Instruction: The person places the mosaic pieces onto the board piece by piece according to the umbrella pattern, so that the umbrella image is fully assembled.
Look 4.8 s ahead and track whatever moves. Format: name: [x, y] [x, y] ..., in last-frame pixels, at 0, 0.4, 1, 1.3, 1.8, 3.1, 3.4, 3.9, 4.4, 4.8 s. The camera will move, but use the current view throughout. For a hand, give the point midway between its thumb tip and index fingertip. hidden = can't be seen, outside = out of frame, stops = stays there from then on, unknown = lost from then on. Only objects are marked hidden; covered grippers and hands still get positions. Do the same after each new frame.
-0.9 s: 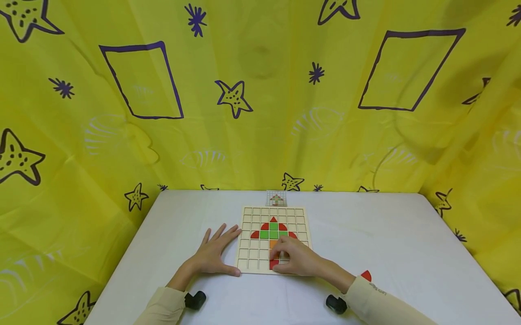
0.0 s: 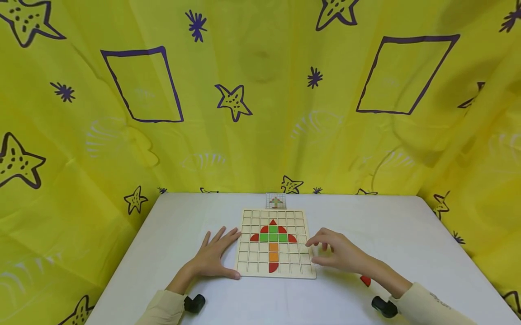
red quarter-circle mosaic piece: [366, 281] [366, 281] [365, 279] [365, 278] [362, 275] [360, 272] [359, 271] [357, 270] [340, 261] [314, 254]
right hand: [313, 255] [340, 259] [365, 274] [370, 278] [368, 278] [365, 274] [364, 275] [364, 274] [345, 266] [319, 258]

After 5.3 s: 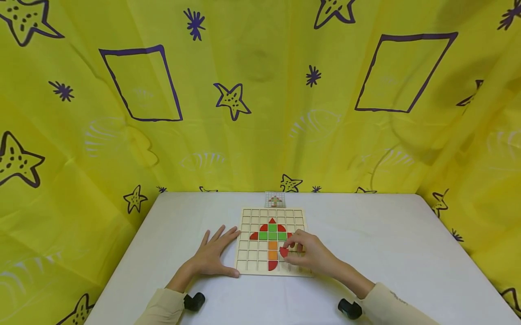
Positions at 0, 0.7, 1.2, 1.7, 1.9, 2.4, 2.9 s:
red quarter-circle mosaic piece: [284, 252] [265, 262] stops
right hand: [288, 256] [269, 266] [268, 268] [268, 269] [267, 268] [270, 250] unknown

